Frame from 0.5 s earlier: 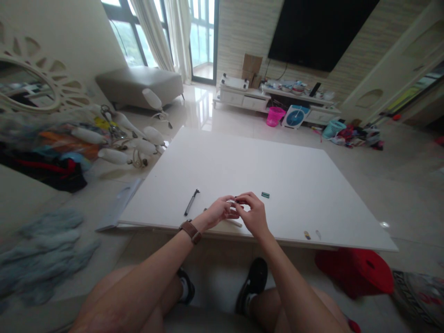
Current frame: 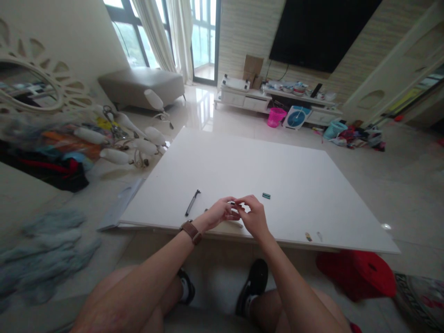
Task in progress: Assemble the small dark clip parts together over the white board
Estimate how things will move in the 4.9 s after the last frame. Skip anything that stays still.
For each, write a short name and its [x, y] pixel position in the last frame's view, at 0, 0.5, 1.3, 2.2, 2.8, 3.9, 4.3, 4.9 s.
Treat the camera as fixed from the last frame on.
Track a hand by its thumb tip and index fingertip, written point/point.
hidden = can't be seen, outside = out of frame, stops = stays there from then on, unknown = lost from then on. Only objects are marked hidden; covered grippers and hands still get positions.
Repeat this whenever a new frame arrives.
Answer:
small black device body: [233, 205] [233, 205] [232, 204] [231, 203] [226, 199] [230, 201] stops
small green battery: [266, 197] [266, 197] [266, 197] [266, 197] [256, 207] [233, 199] stops
left hand: [231, 215]/[238, 204] [233, 212]/[239, 202] [234, 201]/[234, 200] [231, 199]/[234, 200] [228, 196]/[230, 196] [232, 196]/[232, 197] [233, 199]/[236, 200] [236, 202]/[235, 198]
right hand: [239, 205]/[234, 204] [240, 203]/[237, 202] [236, 206]/[234, 201] [241, 201]/[241, 196] [257, 208]/[256, 205] [238, 202]/[236, 202] [235, 206]/[232, 207] [240, 203]/[237, 200]

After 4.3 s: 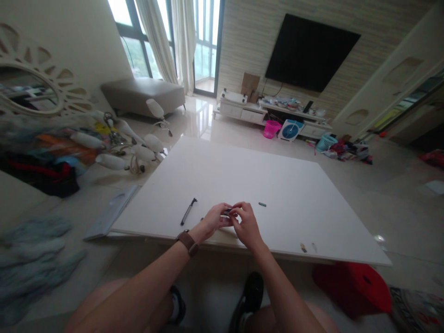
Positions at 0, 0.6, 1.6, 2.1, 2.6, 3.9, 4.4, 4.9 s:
small green battery: [262, 204] [262, 204] [262, 204] [254, 215] [247, 223] [228, 207] hidden hidden
right hand: [232, 216]/[229, 217] [236, 212]/[234, 210] [254, 217]/[257, 206] [256, 217]/[254, 215] [251, 226]/[247, 225] [236, 211]/[234, 208] [230, 215]/[229, 208] [230, 217]/[225, 206]

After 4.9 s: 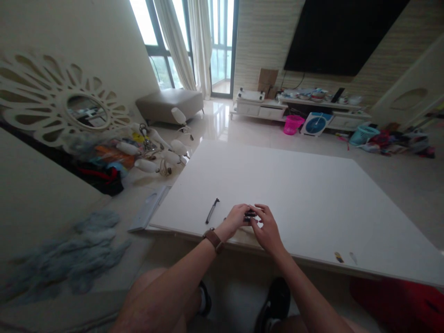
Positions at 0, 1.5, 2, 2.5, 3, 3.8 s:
left hand: [252, 208]/[255, 211] [255, 215]/[255, 217] [253, 216]/[254, 219] [251, 217]/[254, 220] [252, 211]/[255, 215] [251, 213]/[254, 214]
right hand: [253, 218]/[248, 206] [252, 218]/[251, 220] [251, 218]/[252, 219] [250, 218]/[252, 220] [253, 215]/[253, 213] [253, 214]/[253, 214]

